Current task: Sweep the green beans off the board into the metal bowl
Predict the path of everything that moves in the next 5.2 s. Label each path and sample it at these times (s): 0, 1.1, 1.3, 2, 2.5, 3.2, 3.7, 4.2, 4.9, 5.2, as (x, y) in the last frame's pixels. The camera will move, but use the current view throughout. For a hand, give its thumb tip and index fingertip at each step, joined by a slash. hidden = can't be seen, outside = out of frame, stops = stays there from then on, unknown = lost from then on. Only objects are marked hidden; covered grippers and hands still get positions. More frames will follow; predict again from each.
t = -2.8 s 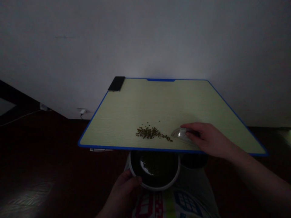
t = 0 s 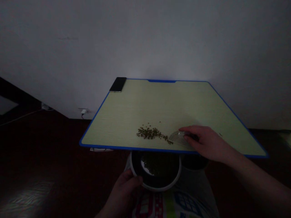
right hand: (186, 134)/(176, 132) (187, 132)/(179, 129) (187, 133)/(178, 130) (185, 134)/(176, 131) (187, 134)/(179, 131) (183, 131)/(176, 128) (184, 130)/(175, 129) (182, 128)/(173, 126) (183, 130)/(175, 128) (182, 131)/(173, 129)

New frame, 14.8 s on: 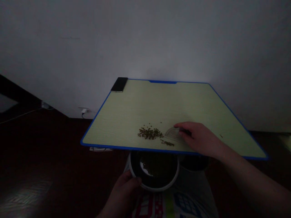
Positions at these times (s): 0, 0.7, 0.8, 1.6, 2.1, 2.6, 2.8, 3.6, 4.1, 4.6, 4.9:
right hand: (179, 130)/(172, 128) (177, 131)/(169, 128) (176, 131)/(168, 128) (174, 131)/(165, 129) (175, 132)/(167, 128) (179, 131)/(172, 127) (181, 130)/(174, 127) (181, 129)/(172, 127) stops

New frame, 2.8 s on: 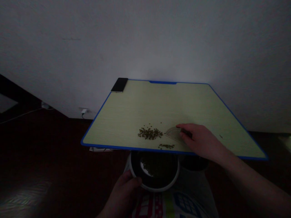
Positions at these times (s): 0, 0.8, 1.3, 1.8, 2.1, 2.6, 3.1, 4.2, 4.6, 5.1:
clear plastic protractor: (175, 133) (175, 133) (173, 134) (173, 132) (173, 133) (171, 130) (173, 134) (172, 134) (171, 134) (169, 135)
right hand: (181, 131)/(174, 127) (181, 130)/(172, 127) (179, 131)/(171, 128) (178, 129)/(171, 126) (179, 130)/(171, 127) (176, 126)/(168, 124) (178, 131)/(169, 128) (177, 131)/(169, 128) (176, 130)/(168, 127) (174, 131)/(164, 129)

